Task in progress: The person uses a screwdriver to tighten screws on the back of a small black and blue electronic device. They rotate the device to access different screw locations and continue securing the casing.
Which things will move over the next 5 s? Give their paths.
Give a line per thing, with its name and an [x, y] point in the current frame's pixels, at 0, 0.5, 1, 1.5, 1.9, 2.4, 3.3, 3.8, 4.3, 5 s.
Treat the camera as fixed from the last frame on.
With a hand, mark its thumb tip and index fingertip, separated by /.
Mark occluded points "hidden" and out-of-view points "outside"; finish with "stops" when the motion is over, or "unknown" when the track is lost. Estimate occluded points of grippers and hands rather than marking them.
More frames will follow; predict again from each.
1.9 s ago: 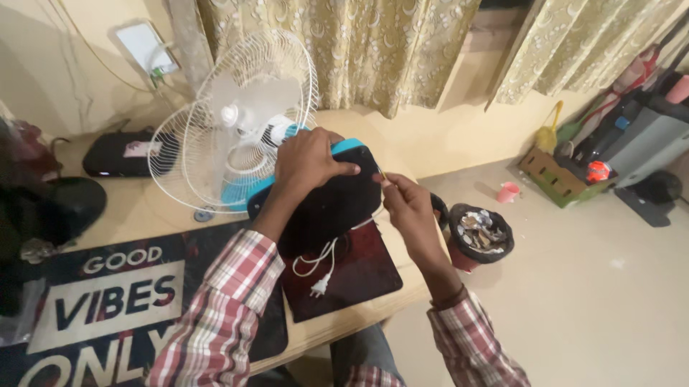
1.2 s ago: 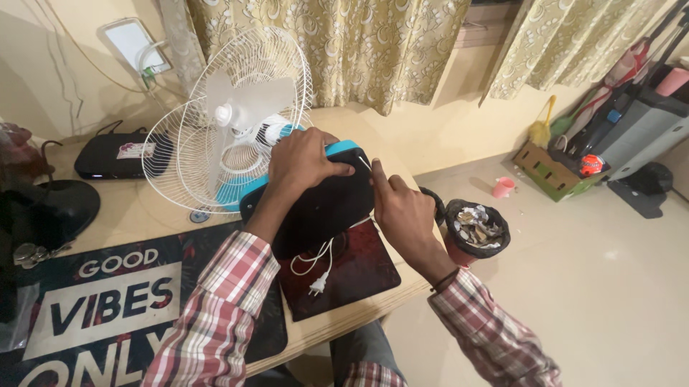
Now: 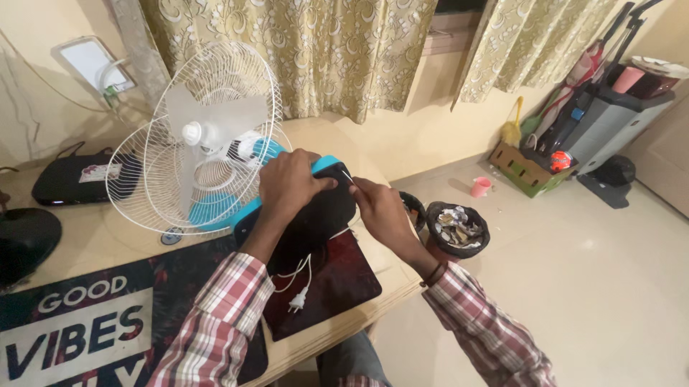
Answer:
blue and white table fan with black base: [258, 174] [255, 174] [260, 174] [263, 175] [259, 174] [258, 173] [263, 174] [273, 169] [278, 165] [278, 165]
yellow-handled screwdriver: [351, 181] [349, 181] [350, 180] [352, 181] [353, 189] [351, 184] [431, 228] [402, 210] [370, 202] [357, 207]
left hand: [336, 187]/[320, 166] [331, 184]/[317, 165] [336, 191]/[319, 166] [337, 190]/[322, 171] [336, 191]/[319, 164] [336, 187]/[319, 162] [343, 193]/[329, 172] [346, 199]/[338, 169] [357, 261]/[350, 244] [346, 284]/[342, 272]
right hand: [350, 186]/[350, 181] [359, 179]/[344, 183] [352, 199]/[362, 190] [357, 193]/[363, 194] [357, 186]/[358, 203] [354, 181]/[355, 193] [422, 241]/[418, 231] [389, 213]/[395, 206] [362, 207]/[362, 199] [357, 214]/[353, 208]

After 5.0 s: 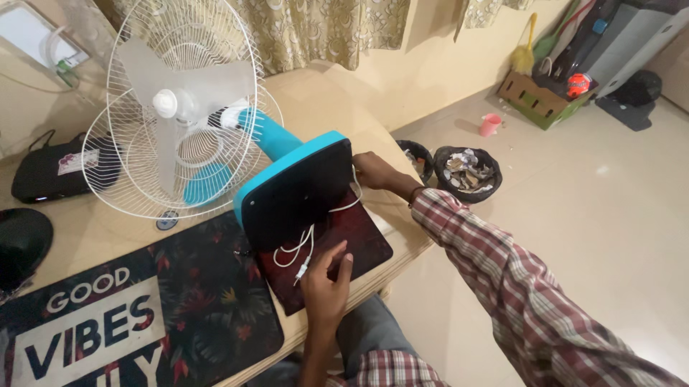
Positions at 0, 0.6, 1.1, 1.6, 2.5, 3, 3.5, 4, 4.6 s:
yellow-handled screwdriver: [354, 168] [392, 155] [373, 171] [369, 165] [395, 134] [373, 150] [370, 156] [391, 167] [341, 227]
left hand: [349, 256]/[343, 243] [363, 234]/[360, 224] [353, 204]/[353, 189] [344, 205]/[344, 193] [342, 202]/[341, 193] [344, 205]/[341, 193] [339, 208]/[338, 197] [350, 213]/[344, 195] [300, 255]/[293, 240]
right hand: [355, 175]/[350, 169] [381, 165]/[382, 160] [369, 176]/[367, 173] [367, 171]/[365, 162] [386, 144]/[386, 139] [368, 158]/[376, 155] [363, 161]/[370, 157] [385, 178]/[383, 185] [331, 242]/[320, 240]

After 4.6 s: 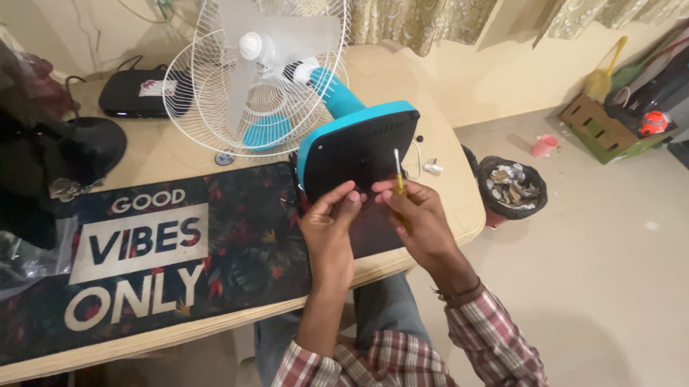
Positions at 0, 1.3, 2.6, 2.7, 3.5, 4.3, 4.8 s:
yellow-handled screwdriver: [401, 183] [402, 202] [423, 187] [424, 186] [407, 179] [409, 179] [420, 202]
small black rubber foot: hidden [373, 197] [395, 195] [395, 192] [384, 195] [379, 189] [376, 188]
left hand: [357, 199]/[352, 185] [370, 208]/[368, 193] [390, 205]/[389, 190] [390, 205]/[389, 189] [377, 202]/[371, 194] [383, 196]/[375, 184] [381, 197]/[369, 186]
right hand: [388, 194]/[378, 190] [384, 203]/[382, 194] [402, 196]/[399, 189] [402, 195]/[398, 186] [392, 193]/[385, 197] [412, 182]/[395, 171] [416, 209]/[399, 189]

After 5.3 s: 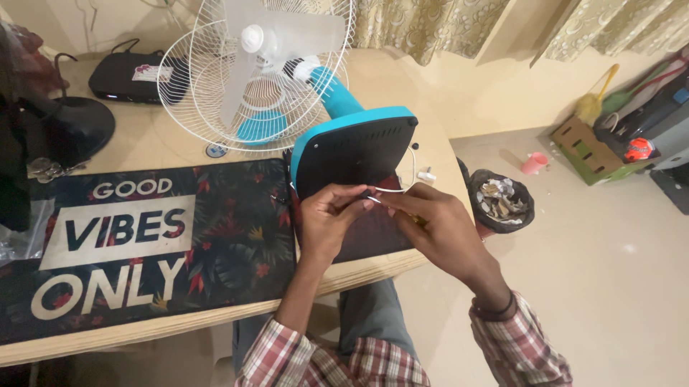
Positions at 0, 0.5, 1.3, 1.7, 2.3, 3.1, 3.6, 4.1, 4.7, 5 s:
blue and white table fan with black base: [326, 87] [326, 87] [326, 87] [328, 88] [300, 72] [283, 43] [278, 34] [295, 42] [302, 38] [303, 37]
yellow-handled screwdriver: [396, 210] [358, 221] [373, 226] [374, 227] [370, 185] hidden hidden hidden [365, 144] [372, 142]
small black rubber foot: [365, 195] hidden hidden hidden hidden hidden hidden hidden [315, 117] [310, 117]
left hand: [368, 204]/[364, 188] [349, 216]/[352, 211] [305, 184]/[276, 160] [325, 171]/[313, 158] [312, 109]/[311, 100] [305, 64]/[316, 79] [308, 118]/[275, 54] [316, 126]/[309, 116] [318, 122]/[307, 114] [316, 119]/[307, 109]
right hand: [396, 215]/[377, 191] [370, 230]/[345, 204] [364, 200]/[355, 185] [363, 201]/[355, 187] [370, 176]/[361, 155] [325, 143]/[314, 114] [329, 135]/[315, 108] [331, 138]/[317, 106] [363, 160]/[357, 121] [375, 151]/[377, 138]

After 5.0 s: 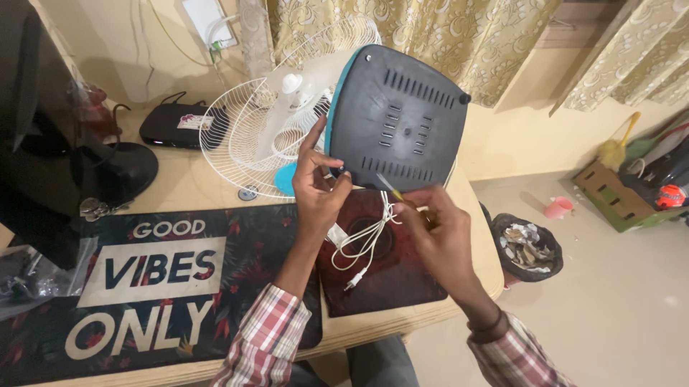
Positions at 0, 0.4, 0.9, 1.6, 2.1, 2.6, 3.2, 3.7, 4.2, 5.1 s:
yellow-handled screwdriver: [401, 197] [370, 183] [373, 184] [366, 185] [371, 194] [371, 204] [371, 195] [396, 200] [379, 198] [372, 197]
small black rubber foot: [341, 172] [341, 170] [343, 171] [342, 172] [348, 176] [340, 180] [351, 182] [349, 179] [348, 183] [357, 189]
left hand: [347, 173]/[338, 166] [346, 173]/[337, 164] [351, 174]/[342, 164] [354, 174]/[344, 160] [345, 153]/[336, 129] [339, 160]/[330, 134] [350, 162]/[338, 136] [348, 160]/[338, 135] [347, 162]/[335, 137] [352, 166]/[340, 140]
right hand: [403, 205]/[405, 193] [388, 207]/[379, 185] [389, 208]/[378, 186] [391, 219]/[374, 190] [379, 201]/[372, 189] [378, 194]/[374, 198] [374, 197]/[382, 197] [396, 208]/[402, 205] [396, 224]/[386, 202] [386, 217]/[380, 201]

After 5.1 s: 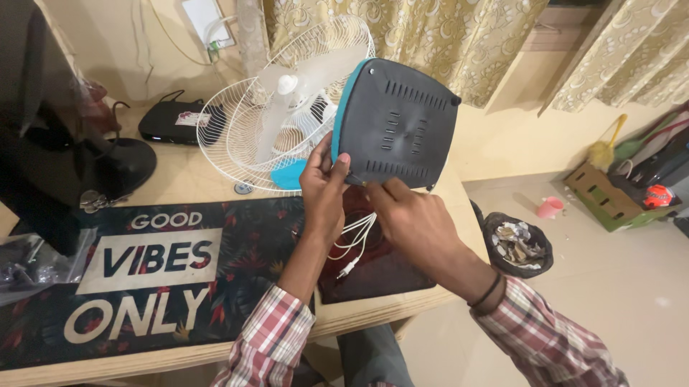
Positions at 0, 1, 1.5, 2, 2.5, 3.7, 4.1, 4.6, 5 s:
yellow-handled screwdriver: [365, 184] [395, 188] [371, 179] [370, 179] [379, 188] [367, 194] [391, 190] [379, 192] [374, 188]
right hand: [378, 203]/[373, 188] [394, 198]/[396, 183] [398, 206]/[378, 180] [395, 205]/[377, 180] [392, 206]/[374, 182] [380, 192]/[365, 200] [396, 209]/[381, 175] [394, 209]/[367, 181] [392, 210]/[364, 180]

